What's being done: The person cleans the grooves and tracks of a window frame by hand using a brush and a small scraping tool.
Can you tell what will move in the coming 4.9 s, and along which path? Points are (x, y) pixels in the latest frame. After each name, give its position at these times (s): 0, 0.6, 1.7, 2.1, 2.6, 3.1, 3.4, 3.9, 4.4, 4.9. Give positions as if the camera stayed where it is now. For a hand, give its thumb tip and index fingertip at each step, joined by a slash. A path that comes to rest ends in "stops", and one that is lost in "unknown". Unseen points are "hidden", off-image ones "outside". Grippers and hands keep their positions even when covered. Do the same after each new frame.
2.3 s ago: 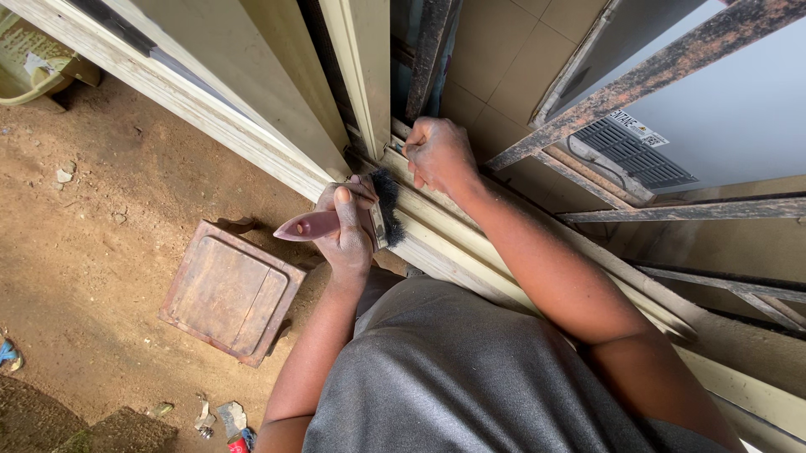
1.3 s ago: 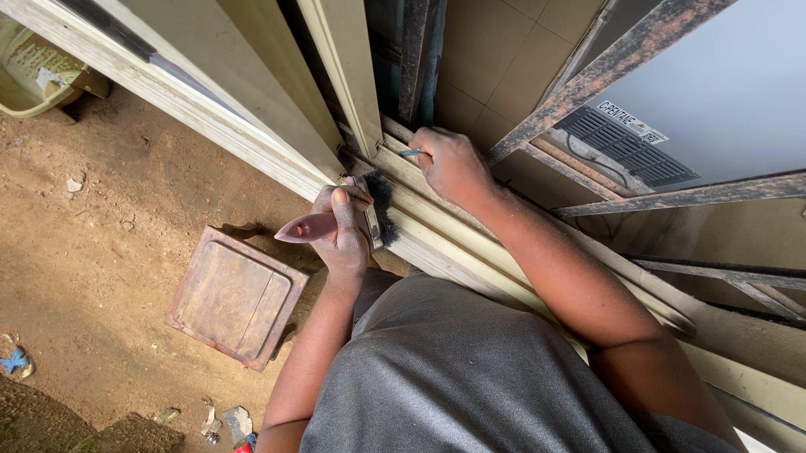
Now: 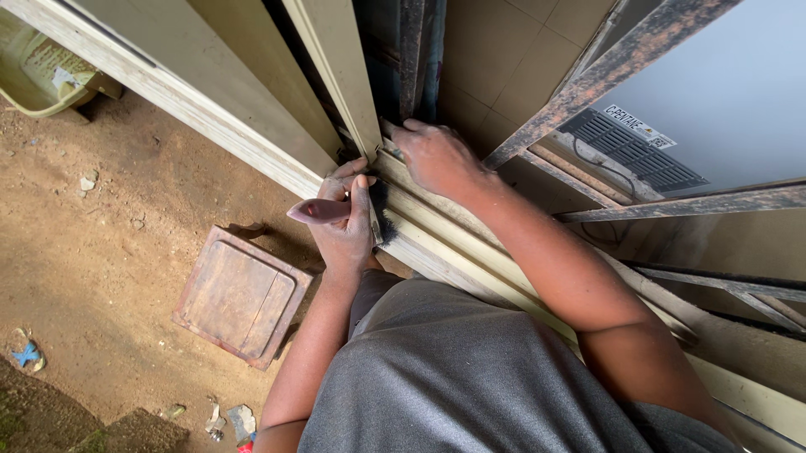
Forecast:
red-handled paintbrush: (350, 211) (347, 211) (355, 205) (350, 203) (381, 171) (344, 201) (353, 199) (348, 198) (347, 201) (357, 200)
small blue scraping tool: (395, 151) hidden hidden hidden (417, 128) (413, 159) hidden hidden hidden (417, 103)
left hand: (364, 177)/(368, 181) (364, 178)/(369, 182) (366, 174)/(368, 176) (364, 175)/(371, 173) (393, 159)/(388, 130) (360, 164)/(361, 165) (365, 166)/(367, 168) (362, 163)/(362, 165) (360, 166)/(355, 174) (369, 175)/(363, 177)
right hand: (407, 148)/(391, 127) (402, 146)/(399, 142) (379, 126)/(365, 114) (389, 128)/(381, 122) (425, 138)/(431, 139) (422, 158)/(423, 155) (405, 149)/(393, 140) (402, 149)/(390, 137) (408, 148)/(408, 146) (430, 103)/(439, 108)

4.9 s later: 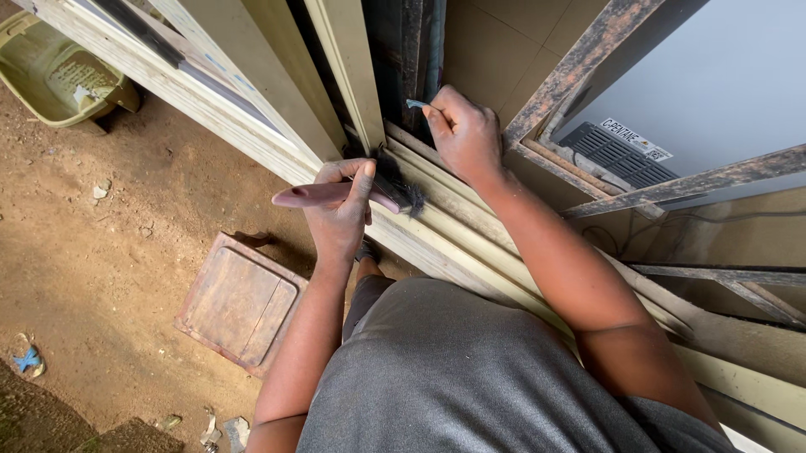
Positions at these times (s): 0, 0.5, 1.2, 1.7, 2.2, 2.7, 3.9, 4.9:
red-handled paintbrush: (359, 193) (366, 193) (367, 198) (362, 201) (356, 201) (355, 202) (426, 181) (470, 195)
small blue scraping tool: (417, 104) hidden hidden hidden hidden hidden (496, 156) (540, 156)
left hand: (371, 168)/(365, 171) (384, 167)/(379, 192) (381, 172)/(375, 197) (377, 174)/(373, 194) (372, 174)/(371, 190) (371, 177)/(372, 192) (435, 175)/(440, 188) (492, 163)/(468, 195)
right hand: (429, 106)/(437, 110) (407, 153)/(413, 151) (389, 143)/(397, 143) (413, 159)/(413, 160) (409, 150)/(410, 150) (406, 154)/(406, 155) (501, 171)/(512, 180) (545, 170)/(552, 185)

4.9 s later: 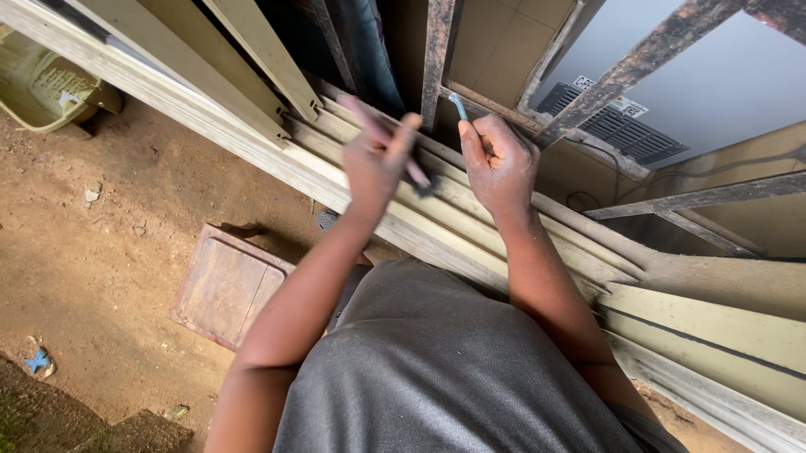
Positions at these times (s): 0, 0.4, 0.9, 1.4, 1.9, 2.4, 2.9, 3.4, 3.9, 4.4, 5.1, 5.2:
red-handled paintbrush: (397, 154) (379, 133) (339, 140) (384, 153) (457, 204) (330, 135) (534, 252) (443, 195) (382, 165) (573, 279) (368, 155) (396, 161)
small blue scraping tool: (458, 107) (457, 108) (409, 137) (445, 162) (475, 182) (352, 119) (545, 229) (468, 177) (408, 151) (587, 252) (381, 133) (411, 136)
left hand: (413, 118)/(397, 155) (401, 104)/(377, 126) (334, 142)/(323, 117) (373, 162)/(362, 156) (436, 204)/(430, 198) (341, 153)/(314, 154) (512, 254)/(508, 237) (424, 203)/(415, 204) (375, 179)/(349, 176) (542, 265)/(548, 259) (333, 151)/(329, 158) (369, 161)/(364, 156)
right hand: (465, 122)/(474, 137) (466, 126)/(472, 138) (418, 157)/(412, 146) (395, 173)/(412, 171) (463, 217)/(494, 234) (349, 148)/(352, 149) (519, 258)/(522, 246) (449, 208)/(450, 197) (396, 177)/(394, 167) (565, 277)/(578, 272) (365, 173)/(376, 161) (397, 182)/(406, 174)

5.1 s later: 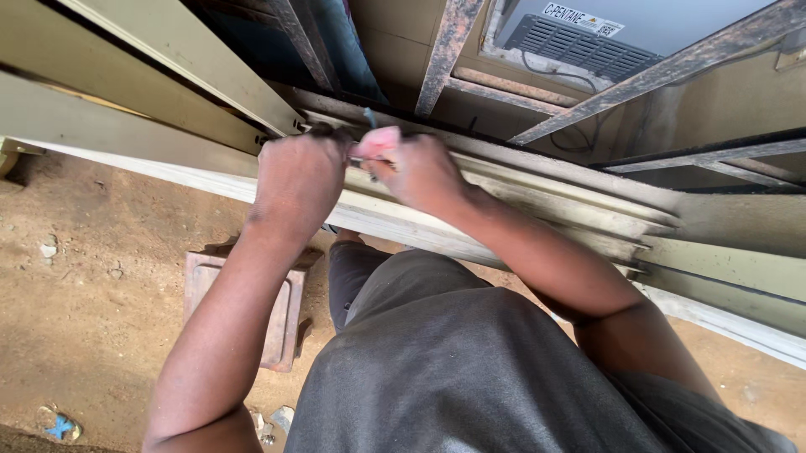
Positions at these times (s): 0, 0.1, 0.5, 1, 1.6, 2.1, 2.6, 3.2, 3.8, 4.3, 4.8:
red-handled paintbrush: (363, 148) (397, 148) (589, 239) (554, 234) (337, 199) (514, 205) (452, 189) (248, 142) (178, 123) (216, 161) (230, 153)
small blue scraping tool: (370, 120) (406, 116) (599, 212) (573, 211) (351, 153) (526, 181) (428, 143) (292, 90) hidden hidden (419, 171)
sliding glass window sash with printed tape: (120, 130) (120, 130) (120, 130) (120, 130) (120, 130) (120, 130) (120, 130) (120, 130) outside (52, 27) outside
plain cream sliding window sash: (201, 57) (201, 57) (201, 57) (201, 57) (201, 57) (201, 57) (201, 57) (201, 57) outside outside outside
left hand: (325, 154)/(321, 162) (369, 155)/(362, 151) (559, 247)/(555, 228) (518, 234)/(523, 227) (330, 192)/(325, 163) (325, 187)/(338, 165) (356, 191)/(365, 168) (192, 157)/(201, 146) (129, 130)/(71, 81) (175, 164)/(103, 106) (191, 174)/(194, 147)
right hand: (364, 168)/(372, 152) (404, 171)/(409, 160) (584, 258)/(609, 254) (553, 254)/(577, 251) (357, 185)/(357, 184) (513, 224)/(522, 208) (438, 217)/(441, 196) (287, 124)/(291, 117) (208, 51)/(223, 37) (291, 108)/(302, 82) (400, 192)/(401, 172)

